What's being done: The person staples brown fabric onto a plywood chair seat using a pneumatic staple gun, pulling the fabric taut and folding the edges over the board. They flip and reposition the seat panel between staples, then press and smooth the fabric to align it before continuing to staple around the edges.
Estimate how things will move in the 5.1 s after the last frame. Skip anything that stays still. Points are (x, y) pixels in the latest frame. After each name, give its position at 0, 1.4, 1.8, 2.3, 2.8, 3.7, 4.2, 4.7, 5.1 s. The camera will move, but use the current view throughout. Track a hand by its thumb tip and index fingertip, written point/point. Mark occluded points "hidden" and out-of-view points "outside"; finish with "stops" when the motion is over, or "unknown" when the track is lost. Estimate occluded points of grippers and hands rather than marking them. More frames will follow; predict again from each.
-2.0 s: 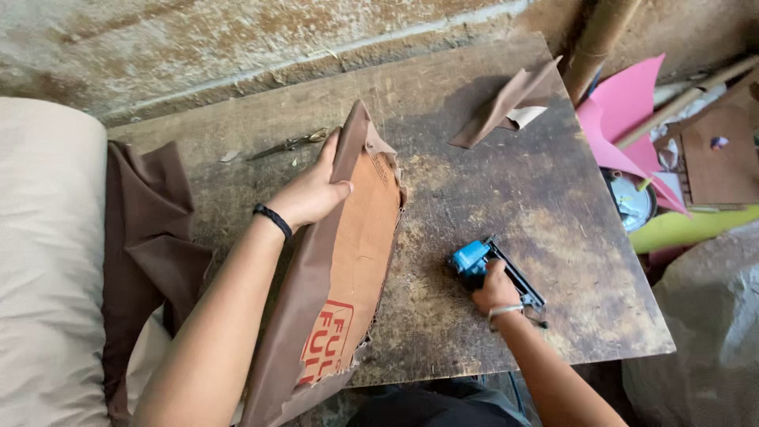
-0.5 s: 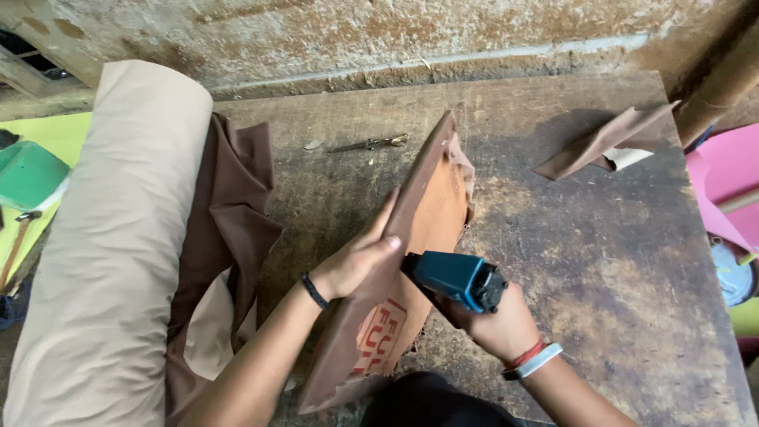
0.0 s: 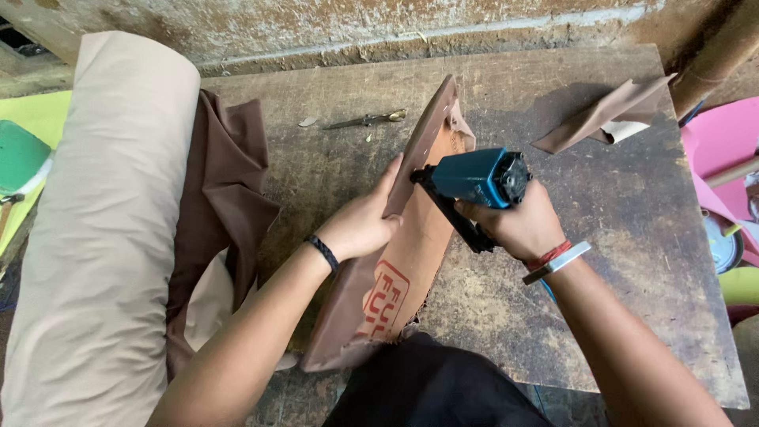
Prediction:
brown upholstered plywood seat panel with rounded corner: (397, 237) (394, 217) (393, 209) (392, 207) (386, 215) (380, 223) (382, 213) (381, 229) (455, 224)
blue pneumatic staple gun: (474, 187) (452, 265) (433, 248) (431, 256) (411, 281) (394, 324) (431, 291) (540, 304) (552, 347)
left hand: (397, 223)/(394, 154) (356, 265)/(357, 199) (357, 266)/(357, 199) (353, 264)/(358, 193) (359, 281)/(353, 201) (313, 237)/(355, 213) (305, 224)/(349, 204) (325, 233)/(327, 229) (428, 285)/(427, 288)
right hand: (461, 207)/(464, 186) (435, 302)/(445, 280) (417, 276)/(424, 252) (413, 276)/(418, 252) (400, 307)/(404, 283) (398, 355)/(413, 338) (420, 316)/(440, 315) (521, 311)/(540, 311) (534, 351)/(544, 361)

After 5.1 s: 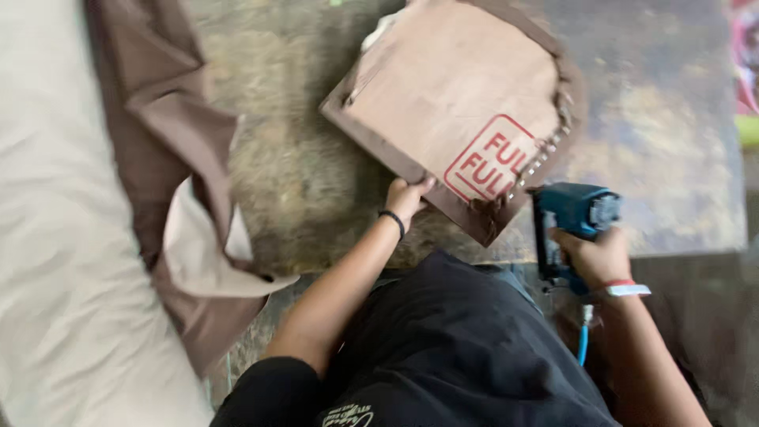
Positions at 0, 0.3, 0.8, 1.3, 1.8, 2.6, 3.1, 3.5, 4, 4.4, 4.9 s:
brown upholstered plywood seat panel with rounded corner: (457, 107) (461, 113) (464, 103) (466, 100) (466, 102) (462, 109) (461, 116) (471, 70) (553, 130) (558, 112) (464, 94)
blue pneumatic staple gun: (573, 225) (564, 255) (544, 241) (540, 229) (529, 232) (523, 226) (530, 225) (573, 198) (696, 180) stops
left hand: (432, 182)/(430, 185) (460, 211)/(460, 204) (493, 216)/(497, 212) (490, 210)/(488, 205) (499, 207)/(488, 203) (467, 167)/(467, 164) (381, 129)/(358, 121) (390, 71)/(360, 64) (564, 168)/(547, 43) outside outside
right hand: (553, 232)/(564, 240) (549, 267)/(557, 277) (525, 257)/(542, 259) (524, 250)/(542, 254) (513, 250)/(535, 257) (513, 248)/(534, 251) (519, 240)/(534, 243) (542, 213)/(559, 212) (603, 119)/(584, 114) (710, 14)/(679, 14) outside/(570, 12)

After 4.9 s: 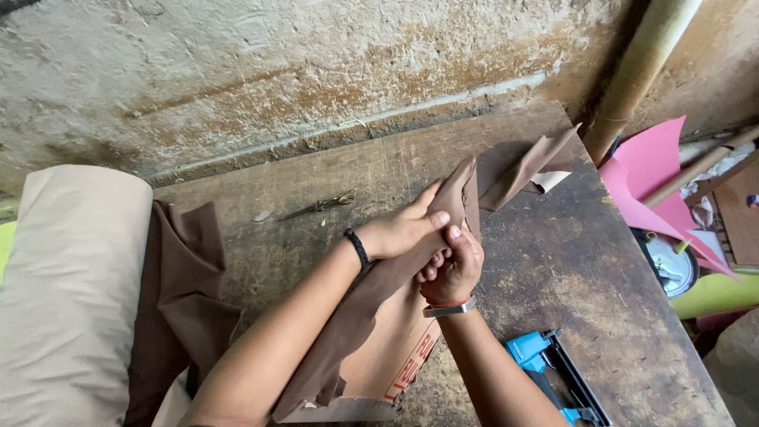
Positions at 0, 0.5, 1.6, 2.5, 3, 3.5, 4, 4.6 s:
brown upholstered plywood seat panel with rounded corner: (385, 308) (391, 309) (397, 315) (400, 319) (385, 308) (418, 323) (411, 321) (415, 333)
blue pneumatic staple gun: (551, 377) (545, 368) (512, 250) (534, 359) (534, 359) (526, 344) (513, 327) (490, 349)
left hand: (445, 214)/(447, 175) (429, 238)/(432, 173) (432, 248)/(443, 170) (359, 258)/(405, 237) (388, 284)/(387, 232) (416, 309)/(426, 237) (409, 311)/(421, 237) (409, 321)/(434, 238)
right hand: (457, 228)/(451, 251) (512, 383)/(534, 360) (501, 273)/(502, 254) (451, 310)/(424, 328) (401, 290)/(399, 317) (499, 355)/(521, 334) (499, 341)/(508, 331) (486, 375)/(483, 338)

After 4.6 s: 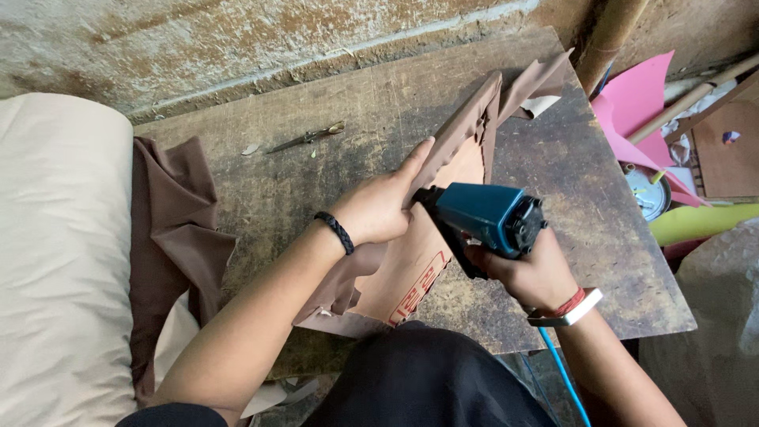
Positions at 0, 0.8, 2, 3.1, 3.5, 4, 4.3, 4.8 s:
brown upholstered plywood seat panel with rounded corner: (409, 225) (422, 179) (451, 170) (465, 190) (463, 193) (464, 191) (470, 192) (443, 188)
blue pneumatic staple gun: (480, 223) (521, 264) (521, 264) (514, 209) (501, 232) (476, 266) (474, 276) (550, 253)
left hand: (403, 215)/(428, 132) (422, 166)/(412, 107) (406, 192)/(410, 133) (417, 213)/(432, 145) (408, 219)/(435, 141) (426, 195)/(441, 155) (433, 204)/(448, 157) (390, 240)/(368, 187)
right hand: (475, 254)/(473, 223) (456, 250)/(456, 235) (416, 202)/(406, 218) (496, 235)/(498, 206) (482, 257)/(481, 228) (459, 292)/(462, 264) (459, 303)/(464, 268) (536, 271)/(553, 242)

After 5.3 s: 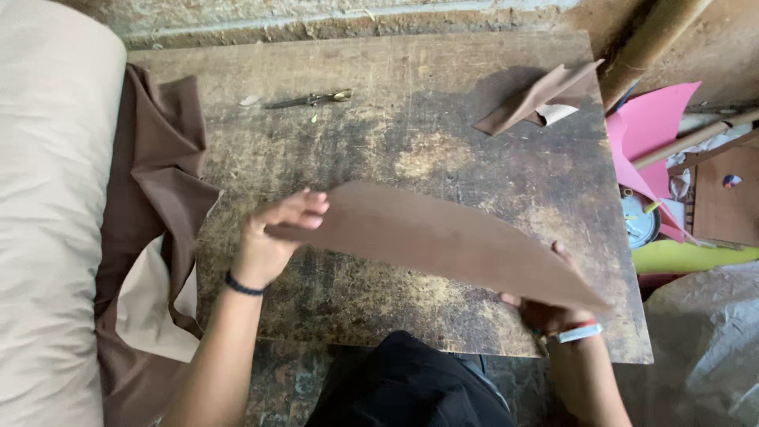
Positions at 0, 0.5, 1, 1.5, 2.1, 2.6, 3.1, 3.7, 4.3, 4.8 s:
brown upholstered plywood seat panel with rounded corner: (439, 243) (350, 246) (360, 252) (239, 285) outside outside outside outside outside outside
blue pneumatic staple gun: (538, 280) (546, 296) stops
left hand: (319, 227)/(316, 221) (257, 315)/(255, 293) (272, 274)/(278, 283) (175, 414)/(198, 413) outside outside outside outside outside outside
right hand: (553, 253)/(518, 250) (438, 285)/(450, 273) (447, 274)/(440, 264) (343, 240)/(339, 241) outside outside outside outside outside outside

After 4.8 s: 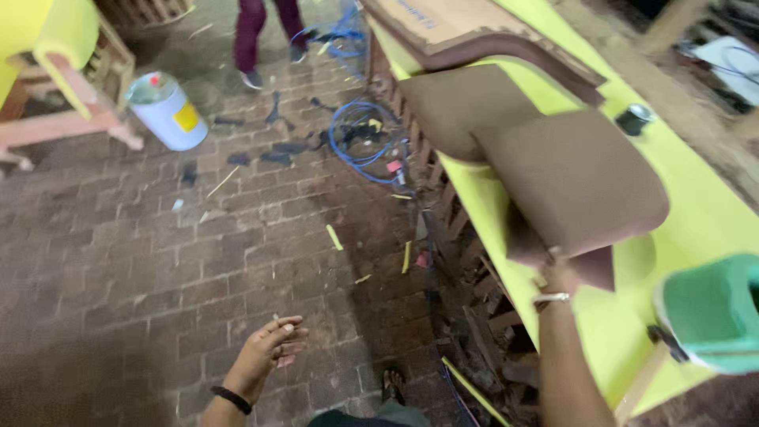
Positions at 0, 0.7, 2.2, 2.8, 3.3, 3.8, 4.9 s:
left hand: (287, 325)/(297, 321) outside outside outside outside outside unknown
right hand: (554, 241)/(551, 245) outside outside outside/(73, 411) outside outside unknown

